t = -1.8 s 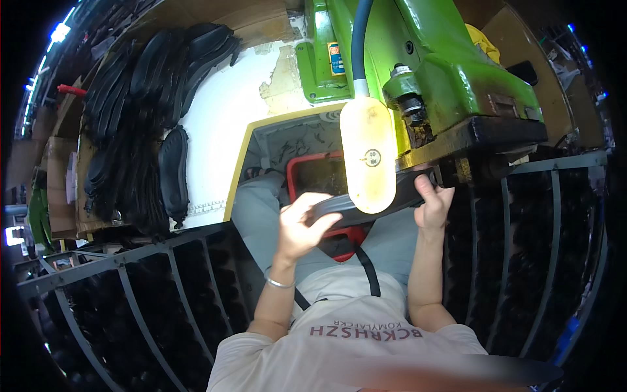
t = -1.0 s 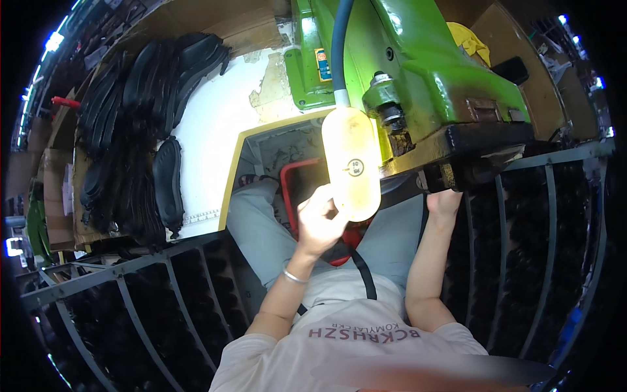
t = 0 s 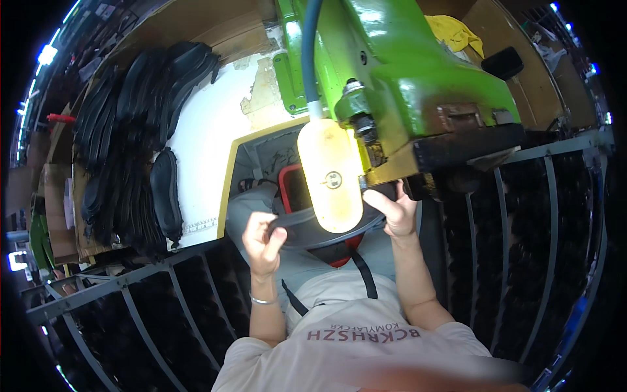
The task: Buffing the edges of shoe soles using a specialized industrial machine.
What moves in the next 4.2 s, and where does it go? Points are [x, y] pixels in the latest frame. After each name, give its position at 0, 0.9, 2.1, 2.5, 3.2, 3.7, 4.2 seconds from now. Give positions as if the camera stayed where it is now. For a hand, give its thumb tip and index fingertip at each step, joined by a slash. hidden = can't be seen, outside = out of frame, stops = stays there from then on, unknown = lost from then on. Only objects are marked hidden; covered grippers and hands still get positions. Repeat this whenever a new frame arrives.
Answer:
black shoe sole: [328, 227] [386, 205] [499, 126] [477, 103] [472, 95] stops
black shoe sole: [165, 194] [165, 194] [169, 181] [169, 185] [384, 232] [390, 214] [362, 212]
left hand: [289, 228]/[281, 220] [341, 212]/[330, 193] [184, 210]/[166, 208] [176, 213]/[164, 212] [381, 217]/[380, 203] [365, 204]/[361, 193] [305, 234]/[298, 218]
right hand: [367, 195]/[376, 168] [428, 198]/[427, 185] [483, 151]/[489, 146] [461, 120]/[466, 128] [365, 261]/[366, 236] [427, 219]/[432, 196] [390, 195]/[397, 172]

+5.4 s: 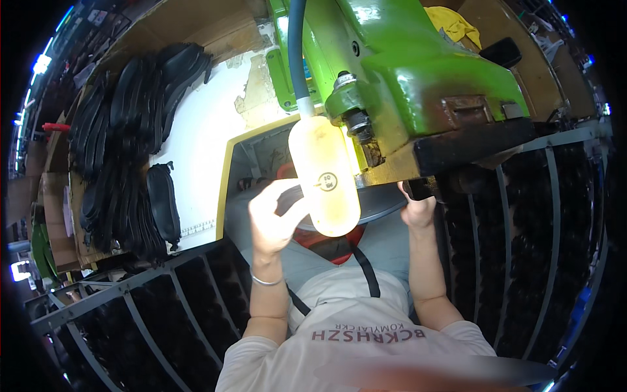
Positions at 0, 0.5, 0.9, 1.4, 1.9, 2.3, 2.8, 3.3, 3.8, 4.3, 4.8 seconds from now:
black shoe sole: [362, 206] [366, 218] [370, 210] [364, 212] [499, 115] [483, 111] hidden hidden hidden hidden hidden
black shoe sole: [163, 204] [163, 204] [163, 204] [163, 204] [162, 194] [184, 197] [376, 216] [379, 224] [401, 197] [334, 219] [378, 218]
left hand: [308, 205]/[301, 188] [356, 244]/[344, 242] [366, 204]/[364, 185] [359, 207]/[353, 195] [177, 218]/[162, 217] [200, 227]/[185, 226] [350, 227]/[332, 191] [375, 201]/[372, 203] [367, 198]/[362, 189] [297, 222]/[288, 205] [364, 192]/[361, 191]
right hand: [401, 179]/[404, 152] [361, 193]/[382, 152] [374, 190]/[401, 178] [370, 198]/[385, 173] [500, 131]/[506, 131] [443, 156]/[448, 151] [402, 234]/[396, 211] [374, 263]/[372, 234] [447, 178]/[454, 155] [384, 190]/[390, 163] [377, 239]/[382, 216]

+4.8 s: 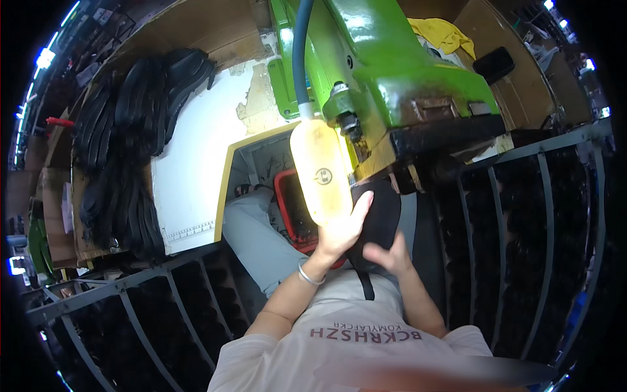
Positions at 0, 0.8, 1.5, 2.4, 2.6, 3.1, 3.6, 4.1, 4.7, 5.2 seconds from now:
black shoe sole: [374, 220] [348, 217] [500, 126] hidden hidden hidden hidden hidden hidden hidden
black shoe sole: hidden hidden hidden hidden hidden hidden hidden hidden [178, 167] [312, 176]
black shoe sole: hidden hidden hidden hidden hidden hidden hidden hidden [201, 182] [228, 152]
black shoe sole: hidden hidden hidden [123, 192] [126, 186] [149, 177] [184, 181] stops
black shoe sole: hidden hidden hidden hidden hidden [162, 177] [181, 191] hidden hidden [191, 163]
left hand: [361, 196]/[358, 195] [295, 225]/[285, 220] [287, 213]/[285, 199] [137, 192]/[108, 186] [153, 190]/[135, 188] [170, 162]/[136, 175] [200, 195]/[167, 184] [161, 172]/[146, 178] [177, 205]/[169, 188] [233, 178]/[222, 156]
right hand: [372, 242]/[378, 220] [361, 201]/[369, 161] [507, 158]/[513, 154] [408, 160]/[408, 155] [403, 163]/[412, 156] [397, 178]/[401, 171] [395, 183]/[398, 176] [394, 186]/[395, 180] [317, 202]/[298, 201] [334, 199]/[329, 182]

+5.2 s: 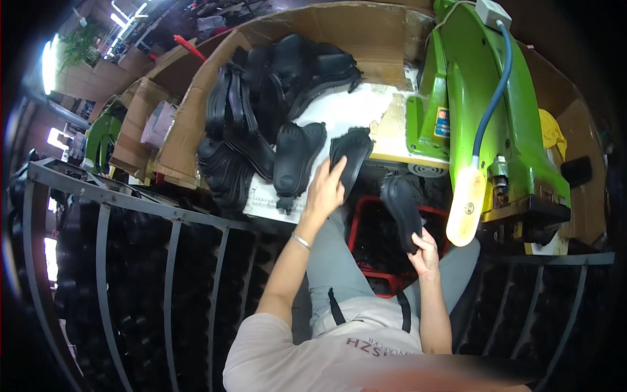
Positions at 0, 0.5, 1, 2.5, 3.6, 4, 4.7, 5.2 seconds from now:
black shoe sole: [403, 210] [422, 249] [438, 265] [441, 278] [434, 262] [567, 219] hidden hidden
black shoe sole: [350, 157] [362, 122] [362, 122] [362, 122] [362, 122] [371, 113] [430, 266] [441, 271]
left hand: [340, 180]/[342, 157] [377, 175]/[373, 149] [448, 247]/[446, 243] [429, 251]/[432, 231] [413, 286]/[413, 273] [369, 152]/[361, 132] [391, 279]/[404, 260] [439, 256]/[439, 248]
right hand: [413, 237]/[414, 221] [428, 268]/[432, 251] [408, 298]/[417, 276] [455, 299]/[459, 290] [440, 241]/[457, 219] [559, 245]/[567, 248] [449, 260]/[443, 249] [430, 299]/[444, 282]

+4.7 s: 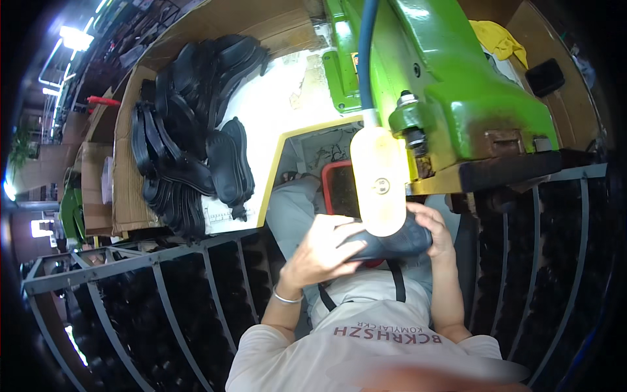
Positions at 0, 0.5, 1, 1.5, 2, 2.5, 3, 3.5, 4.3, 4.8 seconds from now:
black shoe sole: [387, 241] [406, 238] [418, 234] [412, 214] [398, 232] [429, 233] [399, 217] [392, 234] [394, 229] [526, 159]
left hand: [355, 261]/[359, 240] [402, 219]/[401, 209] [409, 214]/[407, 202] [379, 215]/[374, 199] [385, 229]/[385, 212] [397, 213]/[394, 198] [339, 208]/[335, 188] [382, 251]/[377, 236] [383, 230]/[373, 216] [237, 186]/[215, 182]
right hand: [419, 216]/[409, 205] [412, 262]/[423, 239] [411, 270]/[414, 242] [463, 201]/[469, 182] [400, 203]/[412, 174] [468, 244]/[470, 230] [435, 193]/[436, 177] [388, 207]/[410, 172] [396, 213]/[419, 202] [516, 200]/[517, 190]

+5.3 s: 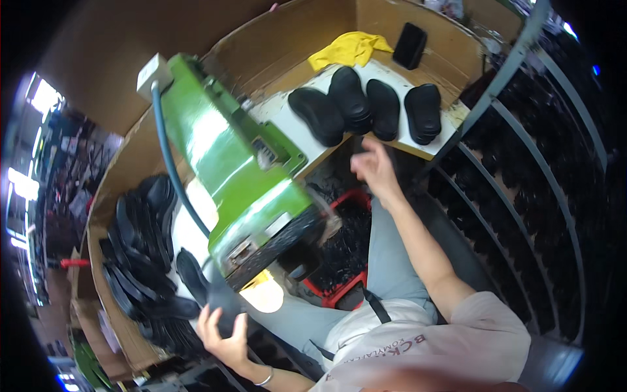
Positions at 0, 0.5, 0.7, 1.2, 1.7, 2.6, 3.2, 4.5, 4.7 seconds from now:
black shoe sole: [223, 299] [341, 279] [339, 281] [343, 258] [279, 301] [288, 286] [289, 292] [297, 286] [306, 286]
left hand: [242, 317]/[220, 310] [353, 262]/[348, 253] [346, 248]/[342, 244] [328, 256]/[322, 253] [292, 298]/[282, 290] [297, 287]/[284, 277] [290, 297]/[280, 291] [296, 292]/[289, 292] [316, 299]/[307, 294]
right hand: [355, 164]/[364, 146] [378, 289]/[378, 272] [368, 294]/[362, 273] [398, 212]/[399, 195] [335, 243]/[332, 225] [355, 224]/[356, 198] [341, 239]/[338, 214] [343, 243]/[338, 227] [327, 258]/[325, 242]

